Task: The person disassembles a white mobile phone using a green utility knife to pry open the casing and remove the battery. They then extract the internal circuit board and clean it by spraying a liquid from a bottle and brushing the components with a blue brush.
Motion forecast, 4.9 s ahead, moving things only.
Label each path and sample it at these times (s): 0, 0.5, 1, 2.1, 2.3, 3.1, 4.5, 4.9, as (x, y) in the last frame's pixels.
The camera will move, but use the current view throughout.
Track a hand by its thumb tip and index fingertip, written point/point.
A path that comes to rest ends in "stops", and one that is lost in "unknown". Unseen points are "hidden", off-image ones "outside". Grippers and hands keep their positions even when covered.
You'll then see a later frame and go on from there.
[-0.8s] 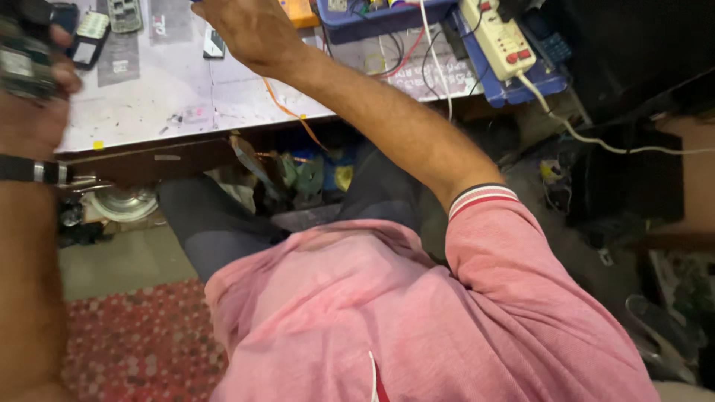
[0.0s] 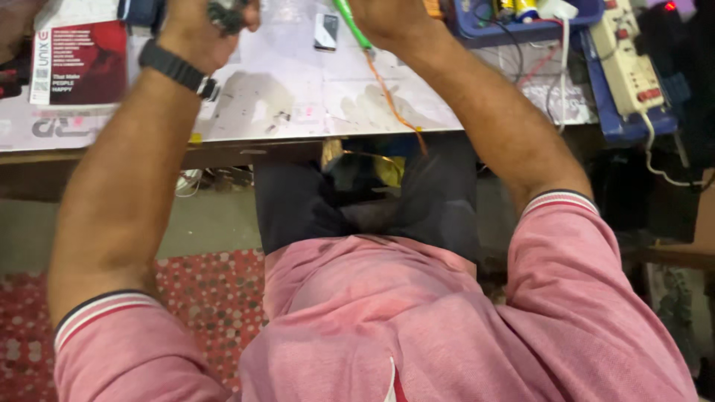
phone circuit board: (227, 15) (280, 27) (279, 34) (278, 35) (278, 35) (277, 33) (272, 27) (269, 27)
blue brush: hidden outside outside (296, 8) (294, 9) (274, 31) (280, 42) (278, 48)
left hand: outside outside outside/(294, 10) outside/(291, 19) outside/(291, 20) outside/(288, 7) outside/(287, 12) outside/(289, 14)

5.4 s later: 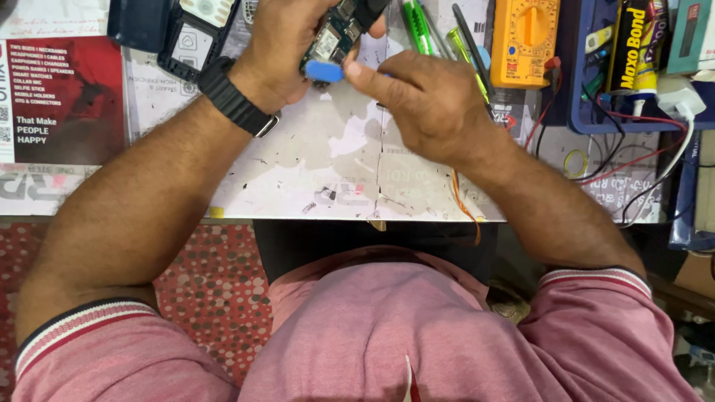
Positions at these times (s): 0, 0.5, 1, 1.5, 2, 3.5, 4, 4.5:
phone circuit board: (338, 27) (345, 32) (341, 33) (344, 30) (346, 5) (370, 6) stops
blue brush: (327, 71) (332, 77) (331, 82) (331, 75) (333, 55) (369, 37) (356, 38) outside
left hand: outside/(370, 14) outside/(373, 22) outside/(367, 27) outside/(375, 27) outside/(377, 3) outside outside outside
right hand: (387, 85)/(353, 70) (384, 96)/(356, 73) (391, 86)/(358, 77) (386, 86)/(360, 72) (406, 75)/(370, 60) (410, 51)/(389, 30) (392, 59)/(381, 32) (426, 28)/outside

